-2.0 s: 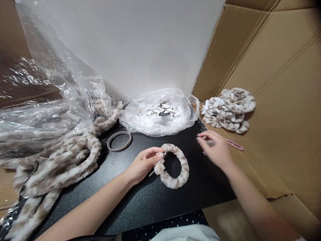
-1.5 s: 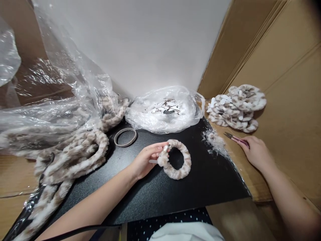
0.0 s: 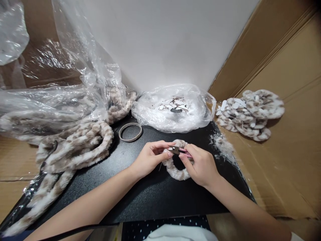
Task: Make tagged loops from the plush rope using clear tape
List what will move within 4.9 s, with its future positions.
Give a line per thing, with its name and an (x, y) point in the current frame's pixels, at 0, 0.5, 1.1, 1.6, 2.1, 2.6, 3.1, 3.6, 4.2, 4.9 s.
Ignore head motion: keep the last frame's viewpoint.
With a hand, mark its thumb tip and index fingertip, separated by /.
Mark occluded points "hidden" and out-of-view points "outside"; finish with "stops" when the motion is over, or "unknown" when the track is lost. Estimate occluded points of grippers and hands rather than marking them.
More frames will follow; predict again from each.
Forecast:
pink thread snips: (183, 152) (182, 152) (182, 154) (184, 153) (184, 154) (202, 143) (254, 152) (263, 155) stops
roll of clear tape: (130, 133) (130, 133) (130, 133) (130, 133) (130, 133) (130, 133) (130, 133) (155, 138) (164, 135) (162, 135)
left hand: (175, 155)/(177, 146) (175, 154)/(175, 145) (176, 155)/(175, 147) (177, 155)/(177, 150) (177, 155)/(176, 149) (175, 152)/(175, 147) (155, 142)/(155, 139) (156, 140)/(153, 143) (163, 149)/(165, 150) (155, 145)/(154, 151)
right hand: (181, 154)/(183, 157) (178, 153)/(181, 156) (177, 154)/(181, 161) (176, 153)/(182, 162) (176, 154)/(181, 162) (196, 141)/(195, 145) (247, 148)/(250, 152) (177, 146)/(179, 143) (171, 145)/(173, 147) (171, 155)/(175, 160)

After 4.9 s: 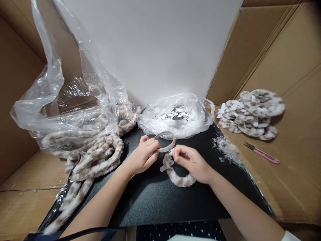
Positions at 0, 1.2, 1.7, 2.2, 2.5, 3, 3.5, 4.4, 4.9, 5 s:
tagged plush loop: (181, 169) (181, 169) (181, 169) (181, 169) (184, 169) (189, 162) (185, 160) (180, 162) stops
roll of clear tape: (164, 142) (161, 143) (159, 151) (146, 141) stops
left hand: (158, 152)/(158, 157) (165, 152)/(163, 155) (164, 150)/(159, 159) (151, 147)/(151, 147) (172, 158)/(169, 156) (177, 150)/(173, 154) (176, 151)/(173, 149) (177, 153)/(177, 152) (176, 160)/(181, 155) (176, 160)/(182, 155)
right hand: (172, 159)/(176, 164) (170, 158)/(174, 158) (172, 156)/(174, 162) (181, 150)/(180, 132) (180, 153)/(175, 133) (184, 145)/(192, 129) (186, 146)/(185, 150) (175, 155)/(173, 143) (179, 154)/(173, 150) (181, 152)/(178, 152)

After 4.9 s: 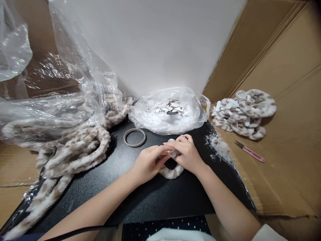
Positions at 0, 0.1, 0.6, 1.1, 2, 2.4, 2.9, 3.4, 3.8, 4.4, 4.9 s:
tagged plush loop: (172, 161) (172, 161) (175, 164) (174, 166) (174, 169) (172, 169) (166, 174) (167, 167) (167, 168) (168, 173) (167, 173)
left hand: (167, 157)/(173, 151) (167, 156)/(173, 152) (168, 161)/(173, 161) (170, 153)/(163, 153) (170, 155)/(168, 154) (170, 153)/(165, 154) (166, 154)/(168, 155) (168, 153)/(165, 151) (166, 156)/(165, 153) (167, 156)/(163, 158) (166, 155)/(161, 156)
right hand: (170, 150)/(164, 146) (173, 148)/(169, 148) (170, 146)/(170, 154) (168, 148)/(166, 152) (169, 148)/(167, 153) (168, 152)/(165, 156) (169, 156)/(166, 160) (165, 157)/(170, 145) (165, 157)/(168, 149) (168, 153)/(163, 156) (167, 153)/(164, 154)

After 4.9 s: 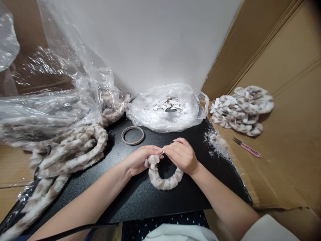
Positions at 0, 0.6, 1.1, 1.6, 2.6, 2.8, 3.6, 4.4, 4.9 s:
tagged plush loop: (166, 171) (166, 171) (168, 169) (167, 169) (182, 135) (255, 84) (258, 95) (244, 107) (242, 106)
left hand: (165, 153)/(160, 154) (169, 154)/(163, 155) (167, 152)/(160, 151) (166, 149)/(161, 147) (151, 136)/(153, 136) (152, 138)/(154, 138) (157, 141)/(156, 142) (157, 141)/(157, 143) (160, 148)/(161, 148)
right hand: (166, 151)/(163, 152) (170, 149)/(165, 149) (166, 153)/(165, 143) (167, 152)/(168, 147) (201, 119)/(197, 123) (268, 78)/(265, 80) (251, 94)/(247, 93) (253, 78)/(241, 84) (242, 101)/(245, 101)

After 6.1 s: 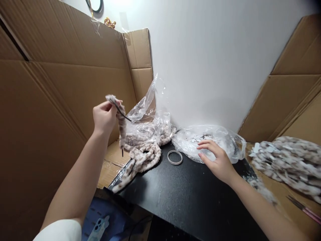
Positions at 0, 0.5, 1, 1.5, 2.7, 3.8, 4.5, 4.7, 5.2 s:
spotted plush rope piece: (121, 120) (176, 156) (187, 167) (187, 167) (188, 174) (192, 164) (192, 173) (179, 176) (173, 166)
left hand: (120, 100)/(121, 103) (175, 121)/(173, 124) (175, 141)/(177, 145) (169, 137)/(172, 140) (168, 137)/(166, 144) unknown
right hand: (201, 153)/(198, 151) (181, 162)/(176, 169) (202, 184)/(201, 190) (206, 189)/(208, 197) (216, 176)/(216, 177) (223, 174)/(227, 184) (205, 162)/(202, 161) (204, 164)/(201, 164) (201, 167)/(196, 166)

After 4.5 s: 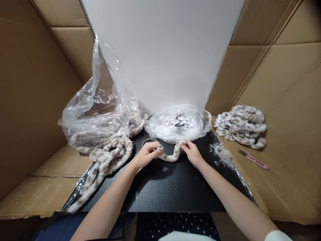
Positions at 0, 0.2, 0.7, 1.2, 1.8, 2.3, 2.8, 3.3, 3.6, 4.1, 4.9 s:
spotted plush rope piece: (168, 158) (155, 165) (148, 157) (147, 157) (146, 155) (146, 156) (146, 155) (146, 155) (145, 154) (146, 156) (152, 161)
small white tag: hidden hidden hidden hidden (176, 127) (178, 128) (171, 146) (176, 143) (173, 149) (176, 146) (180, 154)
left hand: (163, 152)/(162, 157) (170, 162)/(172, 164) (175, 154)/(177, 152) (172, 150)/(171, 154) (169, 146)/(171, 151) (171, 146)/(175, 150) (173, 149)/(173, 157) (173, 150)/(173, 158) (173, 150)/(174, 159) (174, 152)/(174, 159) (157, 148)/(156, 149)
right hand: (179, 144)/(177, 143) (179, 146)/(176, 147) (176, 150)/(172, 150) (183, 124)/(180, 123) (177, 134)/(176, 130) (177, 129)/(178, 125) (172, 146)/(173, 146) (176, 146)/(176, 145) (172, 152)/(174, 150) (176, 146)/(179, 146) (181, 146)/(180, 146)

